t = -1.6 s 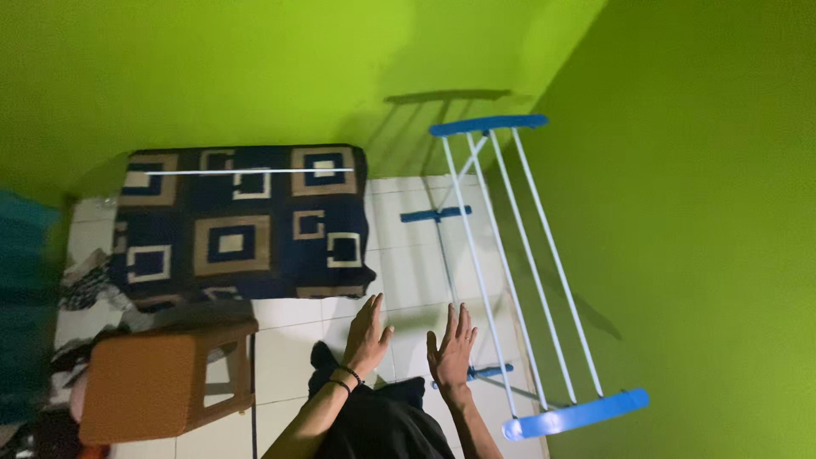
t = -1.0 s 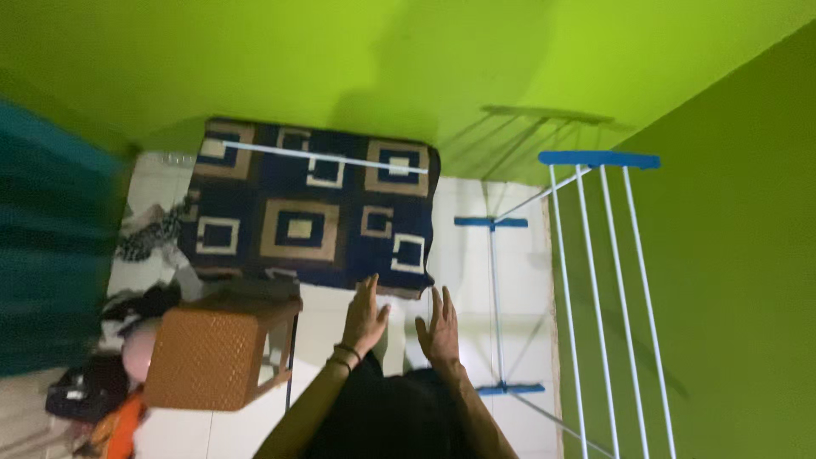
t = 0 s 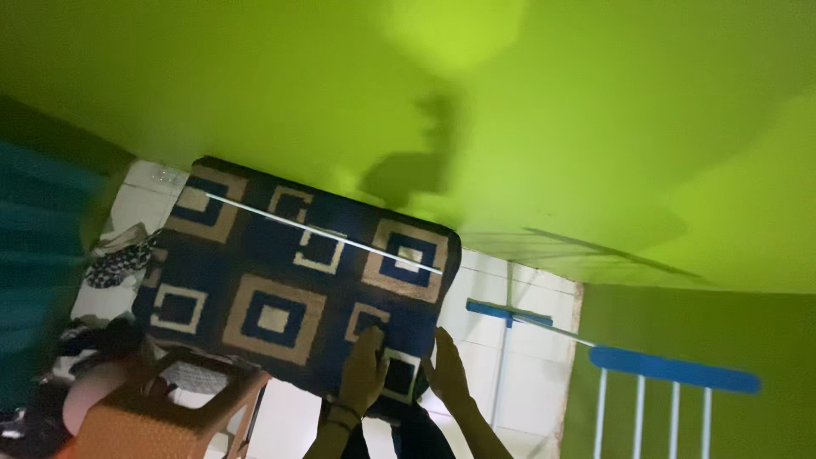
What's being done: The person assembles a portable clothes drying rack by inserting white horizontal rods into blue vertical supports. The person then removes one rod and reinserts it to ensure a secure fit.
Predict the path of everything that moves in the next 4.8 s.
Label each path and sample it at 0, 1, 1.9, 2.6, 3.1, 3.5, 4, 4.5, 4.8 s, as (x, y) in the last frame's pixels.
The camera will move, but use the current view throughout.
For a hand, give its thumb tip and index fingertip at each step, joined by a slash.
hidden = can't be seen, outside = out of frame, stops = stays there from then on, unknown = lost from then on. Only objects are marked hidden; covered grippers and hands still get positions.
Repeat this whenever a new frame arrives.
white rod: (324, 233) (324, 233) (314, 225) (349, 258) (395, 312) (418, 321) (453, 330) (466, 342) (467, 358)
left hand: (385, 356)/(372, 328) (359, 303)/(349, 275) (353, 292)/(347, 259) (369, 289)/(385, 276) (367, 282)/(362, 278) (391, 293)/(382, 283) (456, 315)/(456, 299) (476, 303)/(490, 272) (498, 334)/(514, 289)
right hand: (424, 355)/(438, 329) (408, 276)/(414, 251) (402, 272)/(404, 254) (420, 307)/(428, 311) (491, 386)/(501, 397) (487, 391)/(490, 392) (465, 373)/(458, 378) (457, 403)/(443, 402) (457, 409)/(442, 405)

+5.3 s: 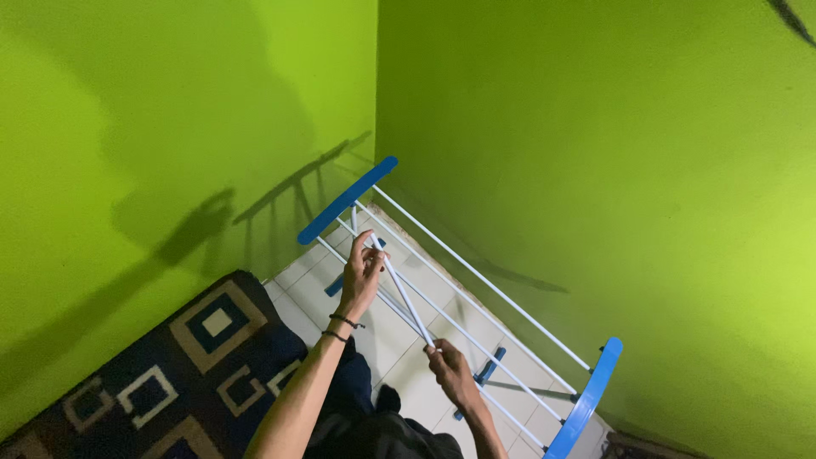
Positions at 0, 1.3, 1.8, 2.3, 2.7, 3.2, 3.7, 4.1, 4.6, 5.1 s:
white rod: (421, 328) (409, 298) (437, 293) (435, 290) (440, 288) (437, 290) (439, 282) (441, 279) (446, 279) (433, 288)
left hand: (380, 255)/(370, 232) (347, 224)/(349, 233) (293, 195)/(286, 183) (300, 199)/(289, 176) stops
right hand: (430, 347)/(427, 359) (366, 258)/(371, 252) (365, 239)/(367, 230) (363, 243)/(361, 231) (366, 244)/(364, 232) (367, 248)/(363, 236) (368, 242)/(372, 237) (371, 235)/(372, 237) (367, 239)/(369, 231) (359, 240)/(364, 237)

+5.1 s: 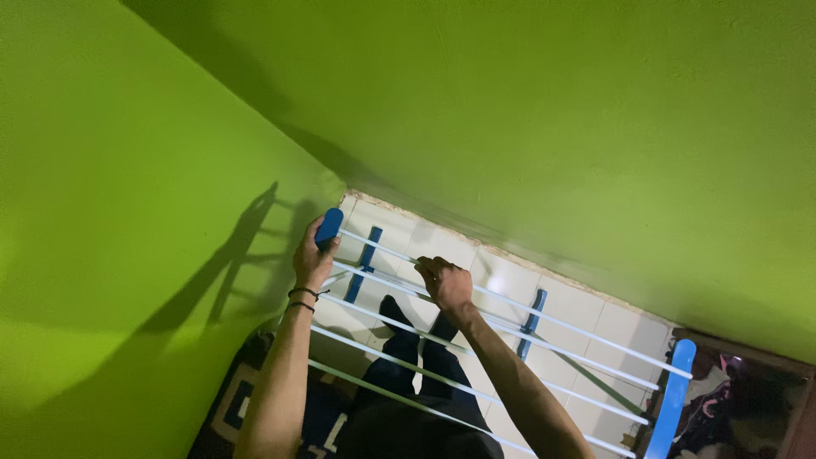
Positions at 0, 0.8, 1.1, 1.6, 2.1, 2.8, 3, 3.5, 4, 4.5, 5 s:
white rod: (510, 301) (514, 301) (515, 306) (513, 306) (514, 288) (471, 286) (480, 295) (489, 296) (498, 304) (500, 303) (499, 289)
right hand: (417, 267)/(420, 261) (421, 265)/(424, 262) (422, 263)/(425, 261) (421, 266)/(424, 264) (425, 239)/(432, 237) (408, 230)/(412, 229) (409, 246)/(412, 242) (412, 261)/(414, 256) stops

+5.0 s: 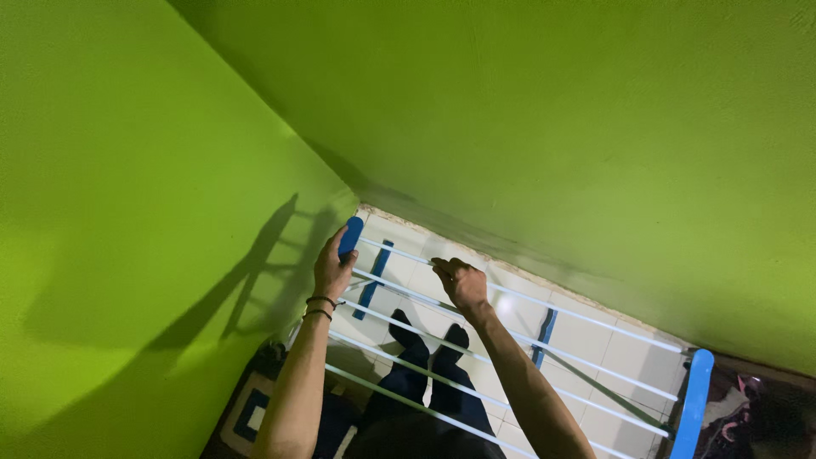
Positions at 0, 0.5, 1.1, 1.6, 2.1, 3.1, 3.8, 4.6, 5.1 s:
white rod: (518, 295) (523, 296) (519, 300) (514, 309) (531, 293) (527, 316) (524, 320) (535, 299) (527, 298)
right hand: (435, 270)/(434, 261) (434, 268)/(435, 265) (435, 268)/(436, 266) (394, 255)/(393, 247) (384, 246)/(378, 237) (381, 247)/(379, 236) (380, 250)/(377, 240) (378, 246)/(377, 243) (389, 251)/(392, 248)

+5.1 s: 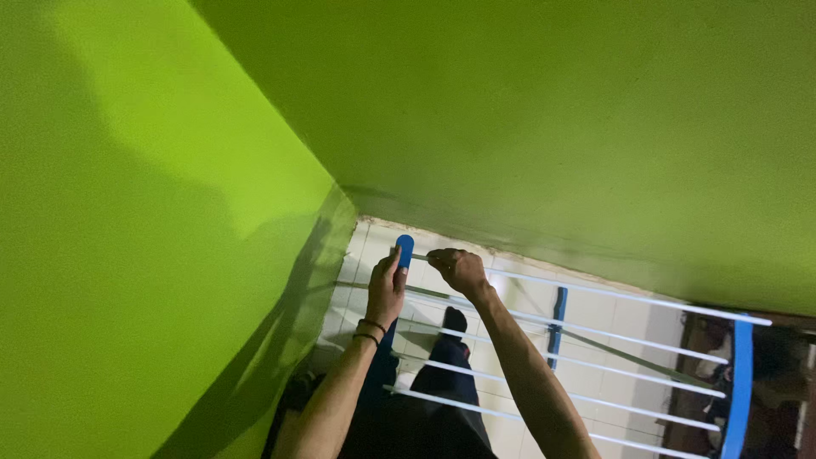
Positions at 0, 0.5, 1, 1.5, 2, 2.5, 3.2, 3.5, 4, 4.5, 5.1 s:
white rod: (581, 288) (568, 273) (573, 279) (562, 284) (575, 303) (583, 311) (624, 280) (612, 288) (603, 292) (598, 299) (596, 303)
left hand: (403, 269)/(397, 244) (404, 262)/(398, 237) (404, 252)/(397, 230) (398, 263)/(393, 239) (408, 269)/(396, 242) (414, 270)/(400, 241) stops

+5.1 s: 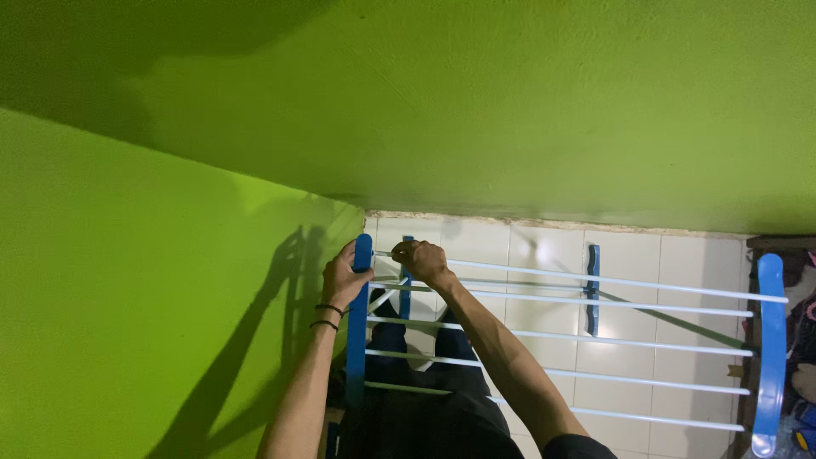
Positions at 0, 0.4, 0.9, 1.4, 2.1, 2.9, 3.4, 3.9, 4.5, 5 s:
white rod: (571, 275) (573, 275) (574, 267) (591, 256) (584, 254) (581, 250) (502, 250) (446, 252) (458, 260) (473, 250)
left hand: (374, 272)/(353, 240) (375, 273)/(356, 241) (375, 274)/(355, 243) (375, 273)/(357, 243) (377, 274)/(358, 242) (376, 273)/(356, 246) (396, 266)/(386, 242) (432, 267)/(424, 238) (455, 262)/(456, 261) (463, 253)/(462, 252)
right hand: (394, 255)/(396, 253) (394, 256)/(395, 253) (394, 256)/(395, 256) (395, 257)/(397, 259) (395, 253)/(396, 256) (400, 249)/(410, 249) (385, 269)/(390, 273) (457, 245)/(455, 258) (524, 228)/(495, 231) (601, 222)/(589, 209)

